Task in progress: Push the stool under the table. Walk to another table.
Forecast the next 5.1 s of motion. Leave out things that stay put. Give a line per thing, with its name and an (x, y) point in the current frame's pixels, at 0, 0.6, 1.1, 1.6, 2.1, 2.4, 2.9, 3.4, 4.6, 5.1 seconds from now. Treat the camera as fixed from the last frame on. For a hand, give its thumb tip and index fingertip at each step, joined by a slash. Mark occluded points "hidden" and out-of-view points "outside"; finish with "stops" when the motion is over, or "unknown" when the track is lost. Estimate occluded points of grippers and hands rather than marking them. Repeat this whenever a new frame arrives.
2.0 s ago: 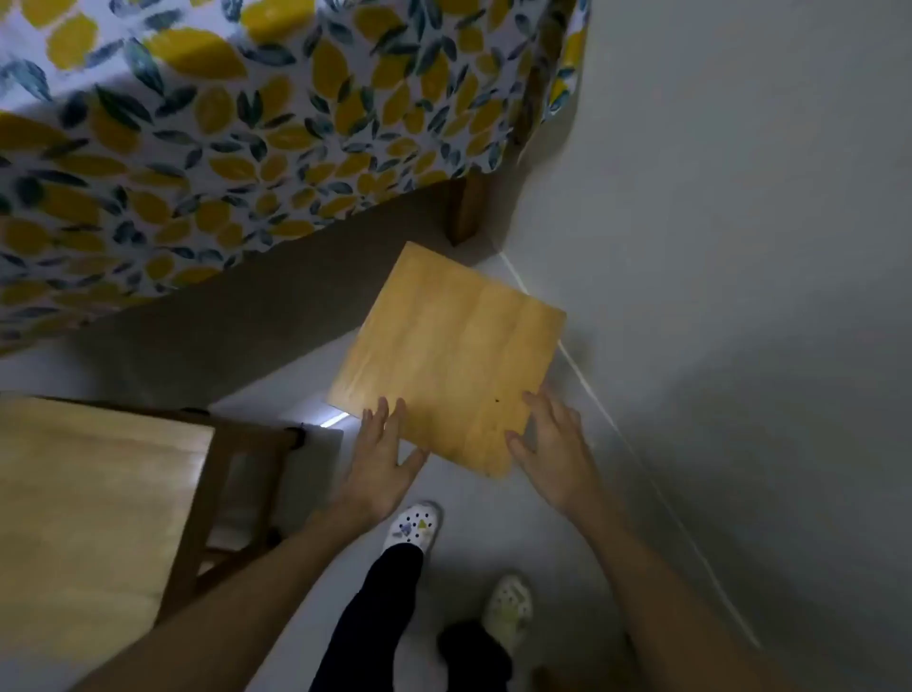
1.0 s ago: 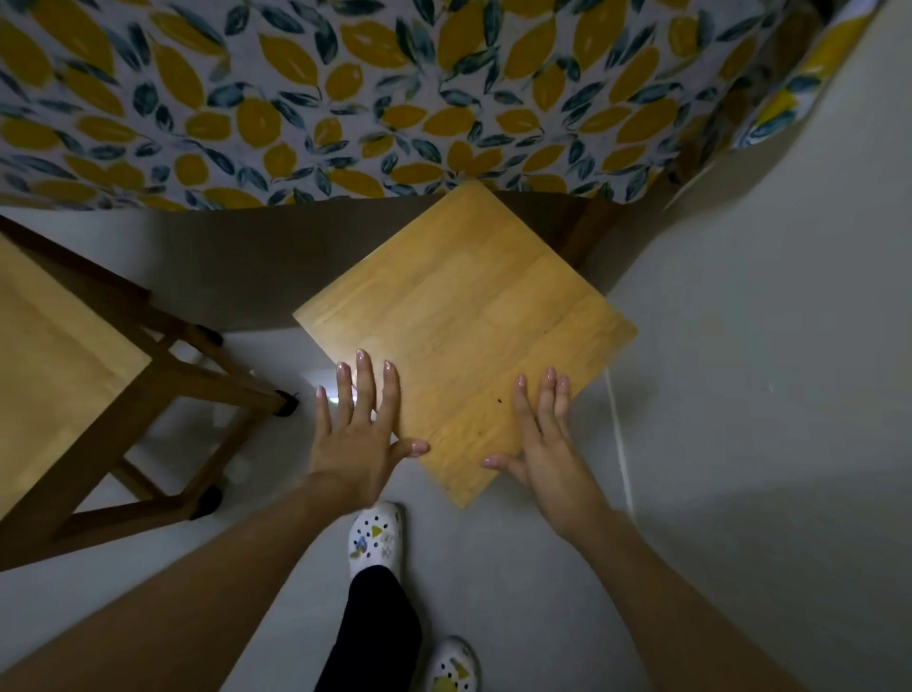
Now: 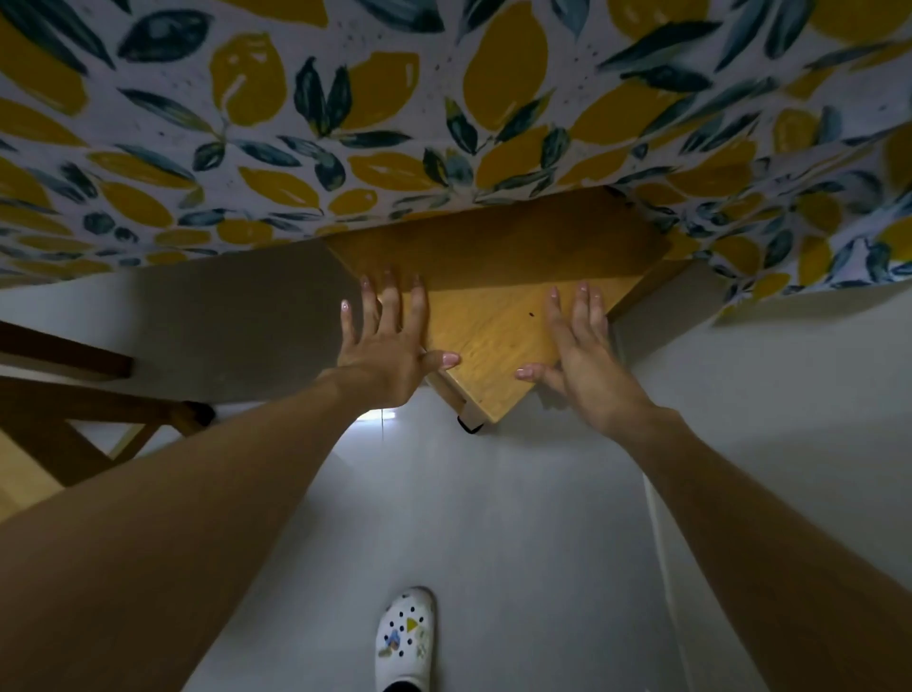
square wooden stool: (499, 264) (511, 287) (511, 287) (511, 287) (511, 287) (511, 287) (511, 287) (511, 287) (511, 287) hidden
square wooden stool: (31, 457) (31, 457) (31, 457) (85, 474) (99, 415) (98, 371) (74, 339) (48, 344) outside outside
left hand: (460, 353)/(420, 274) (348, 426)/(304, 367) outside outside outside outside outside outside outside unknown
right hand: (516, 368)/(551, 289) (460, 429)/(510, 350) outside/(91, 661) outside outside outside/(23, 410) outside/(34, 351) outside/(33, 350) unknown

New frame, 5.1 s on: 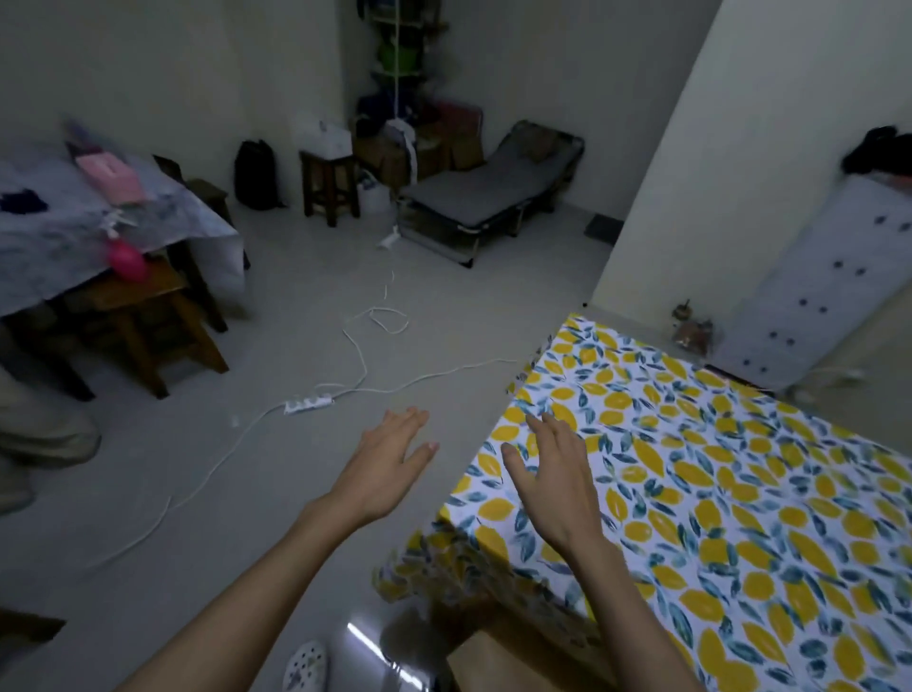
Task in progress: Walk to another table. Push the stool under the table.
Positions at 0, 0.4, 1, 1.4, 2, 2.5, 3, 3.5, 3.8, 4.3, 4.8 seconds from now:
square wooden stool: hidden hidden (836, 464) (836, 464) (836, 464) (836, 464) (836, 464) (836, 464) (836, 464) (830, 476) (845, 525)
left hand: (433, 440)/(426, 406) (420, 305)/(423, 287) (498, 203)/(500, 195) (564, 183)/(570, 179) (669, 198)/(682, 198) (752, 229)/(769, 232) (819, 273)/(837, 283) (830, 368)/(845, 381) (829, 414)/(847, 433) (820, 426)/(840, 445) (823, 451)/(846, 475)
right hand: (507, 441)/(528, 412) (476, 312)/(504, 304) (541, 218)/(563, 219) (597, 201)/(623, 202) (695, 216)/(719, 225) (771, 244)/(785, 263) (807, 287)/(822, 300) (809, 379)/(818, 394) (804, 414)/(807, 434) (802, 431)/(807, 448) (809, 461)/(821, 483)

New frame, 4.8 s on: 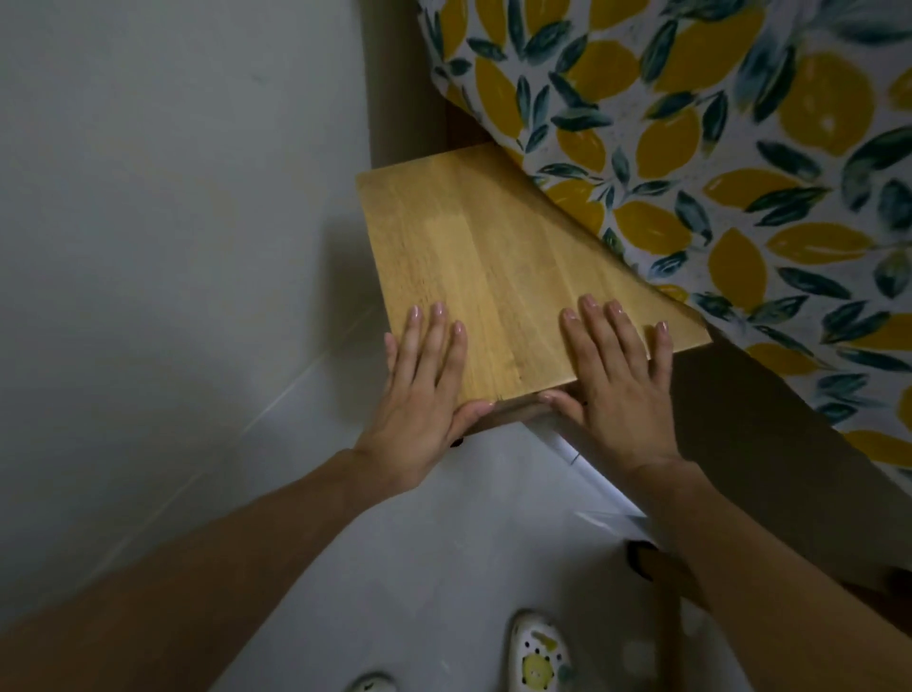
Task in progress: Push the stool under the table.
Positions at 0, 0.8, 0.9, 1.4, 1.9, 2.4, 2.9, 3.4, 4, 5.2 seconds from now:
square wooden stool: (506, 264) (514, 218) (507, 238) (507, 238) (507, 238) (507, 238) (507, 238) (507, 238) (507, 238) (537, 233)
square wooden stool: outside outside outside outside outside outside outside (911, 484) (899, 528) (899, 528)
left hand: (491, 397)/(455, 329) (529, 357)/(495, 291) (544, 389)/(515, 319) outside outside outside outside outside outside (414, 231)/(455, 160)
right hand: (542, 383)/(572, 313) (582, 353)/(633, 274) (608, 396)/(664, 318) outside outside outside outside outside outside (427, 276)/(498, 247)

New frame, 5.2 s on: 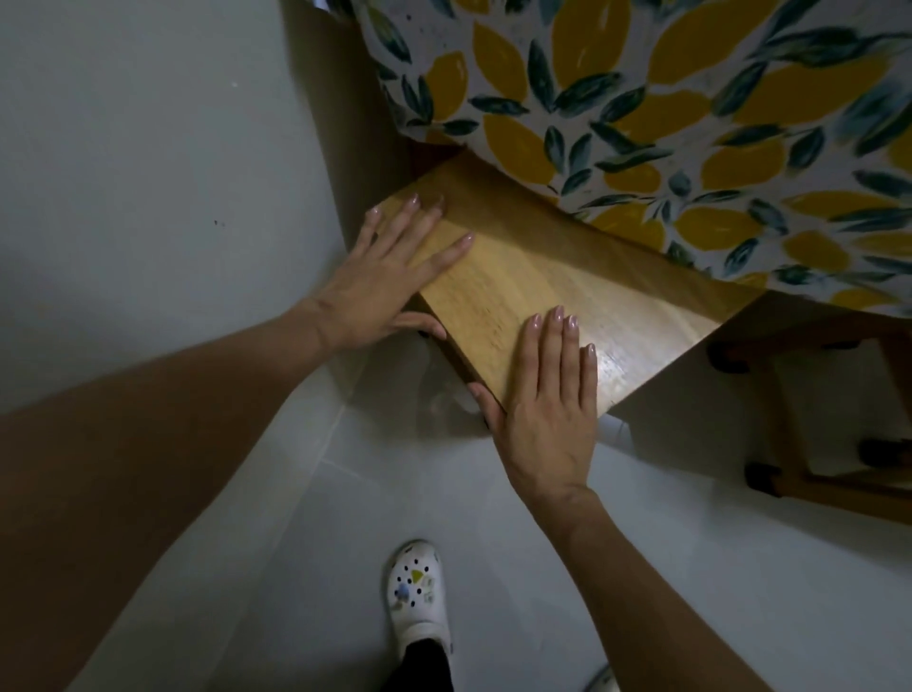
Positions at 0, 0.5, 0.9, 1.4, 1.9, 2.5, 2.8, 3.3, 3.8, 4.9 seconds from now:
square wooden stool: (556, 271) (560, 313) (580, 329) (568, 279) (559, 269) (522, 275) stops
square wooden stool: (862, 414) (862, 414) (862, 414) (862, 414) (862, 414) (862, 414) (862, 414) (862, 414) outside outside
left hand: (445, 327)/(464, 234) (499, 428)/(475, 327) (510, 457)/(502, 358) (506, 379)/(512, 287) (500, 334)/(516, 244) (633, 364)/(621, 277) (896, 487)/(886, 394) outside outside outside
right hand: (479, 376)/(545, 321) (550, 462)/(588, 382) (575, 487)/(615, 393) (570, 403)/(603, 314) (559, 358)/(599, 277) (731, 418)/(782, 338) outside outside outside outside

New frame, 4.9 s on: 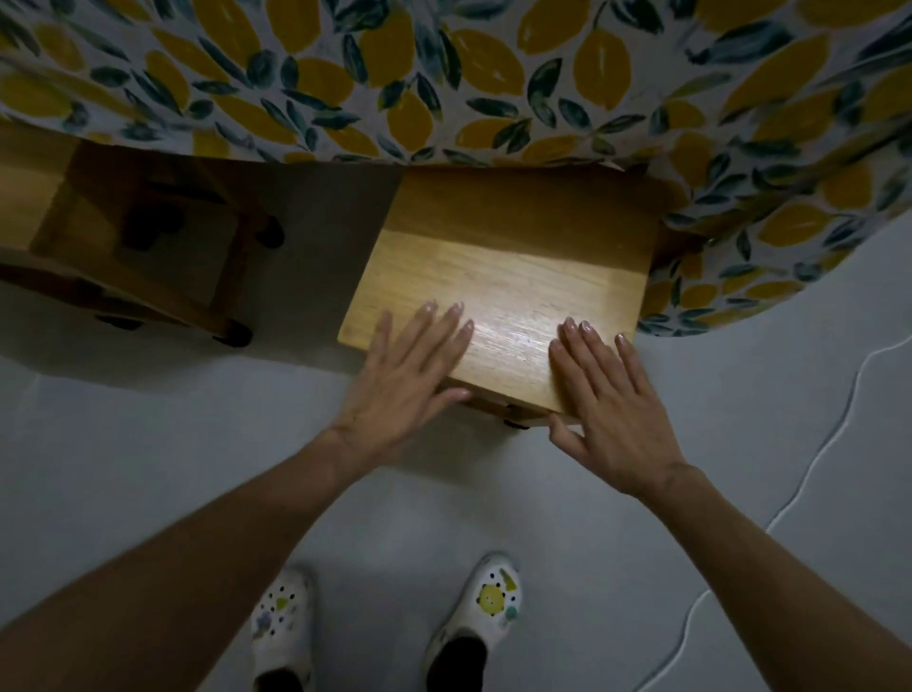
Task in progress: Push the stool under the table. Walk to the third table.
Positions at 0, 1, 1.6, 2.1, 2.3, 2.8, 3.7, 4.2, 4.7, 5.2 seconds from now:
square wooden stool: (510, 278) (568, 215) (573, 209) (603, 187) (603, 187) (603, 187) hidden hidden hidden hidden
left hand: (466, 388)/(461, 324) (523, 289)/(514, 220) (518, 291)/(510, 221) (518, 285)/(517, 225) (589, 211)/(577, 161) unknown
right hand: (547, 412)/(563, 338) (577, 305)/(605, 242) (573, 305)/(601, 243) (582, 283)/(619, 232) (687, 192)/(754, 136) unknown

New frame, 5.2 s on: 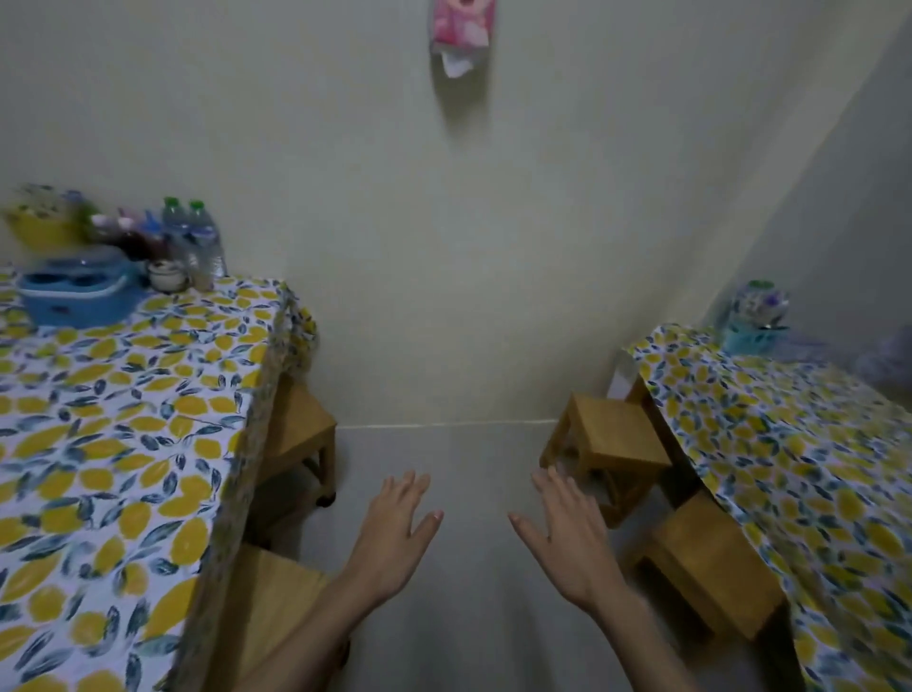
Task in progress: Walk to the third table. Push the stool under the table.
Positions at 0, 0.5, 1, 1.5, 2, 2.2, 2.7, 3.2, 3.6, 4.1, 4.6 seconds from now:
square wooden stool: (292, 425) (292, 425) (292, 425) (292, 425) (284, 419) (285, 418) (307, 426) (309, 429) (299, 421) (290, 400) (289, 400)
left hand: (439, 505)/(424, 467) (412, 391)/(390, 374) (374, 357)/(334, 372) (321, 411)/(296, 412) (301, 436)/(282, 431) (305, 434)/(287, 430) (356, 422)/(338, 424) (355, 437)/(326, 445) (344, 427)/(316, 435) (327, 405)/(298, 412) (325, 406)/(297, 412)
right hand: (515, 505)/(537, 465) (466, 362)/(469, 340) (393, 324)/(375, 323) (328, 390)/(313, 387) (317, 433)/(299, 421) (323, 434)/(303, 420) (357, 413)/(336, 412) (359, 424)/(336, 416) (347, 416)/(325, 407) (330, 396)/(308, 389) (328, 395)/(307, 388)

